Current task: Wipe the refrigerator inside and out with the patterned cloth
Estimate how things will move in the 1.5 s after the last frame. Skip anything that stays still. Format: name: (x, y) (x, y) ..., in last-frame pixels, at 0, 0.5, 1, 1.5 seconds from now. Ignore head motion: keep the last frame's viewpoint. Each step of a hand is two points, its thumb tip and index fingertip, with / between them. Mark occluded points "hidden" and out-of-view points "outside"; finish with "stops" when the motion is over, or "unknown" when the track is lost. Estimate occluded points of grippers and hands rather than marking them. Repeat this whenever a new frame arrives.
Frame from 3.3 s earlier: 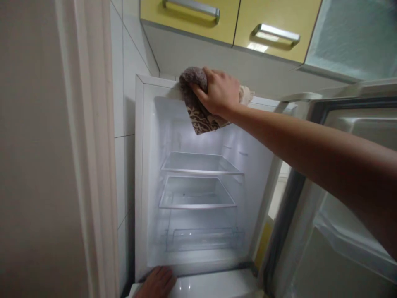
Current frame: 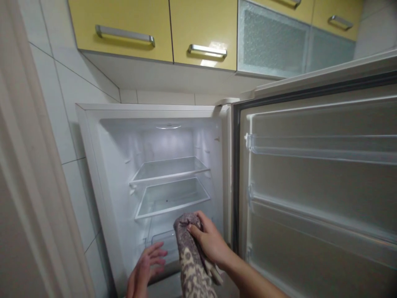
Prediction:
brown patterned cloth: (194, 255) (195, 257) (192, 257) (199, 245)
left hand: (149, 255)/(161, 248) (187, 230)/(189, 218) (184, 226)/(184, 224) (190, 225)/(178, 212)
right hand: (188, 226)/(188, 223) (201, 235)/(195, 220) (201, 234)/(196, 220) (200, 222)/(196, 220)

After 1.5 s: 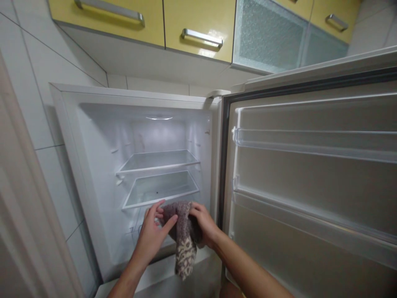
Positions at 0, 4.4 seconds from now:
brown patterned cloth: (183, 233) (137, 195)
left hand: (175, 214)/(164, 202) (139, 262)/(146, 251)
right hand: (186, 211)/(181, 210) (129, 189)/(130, 187)

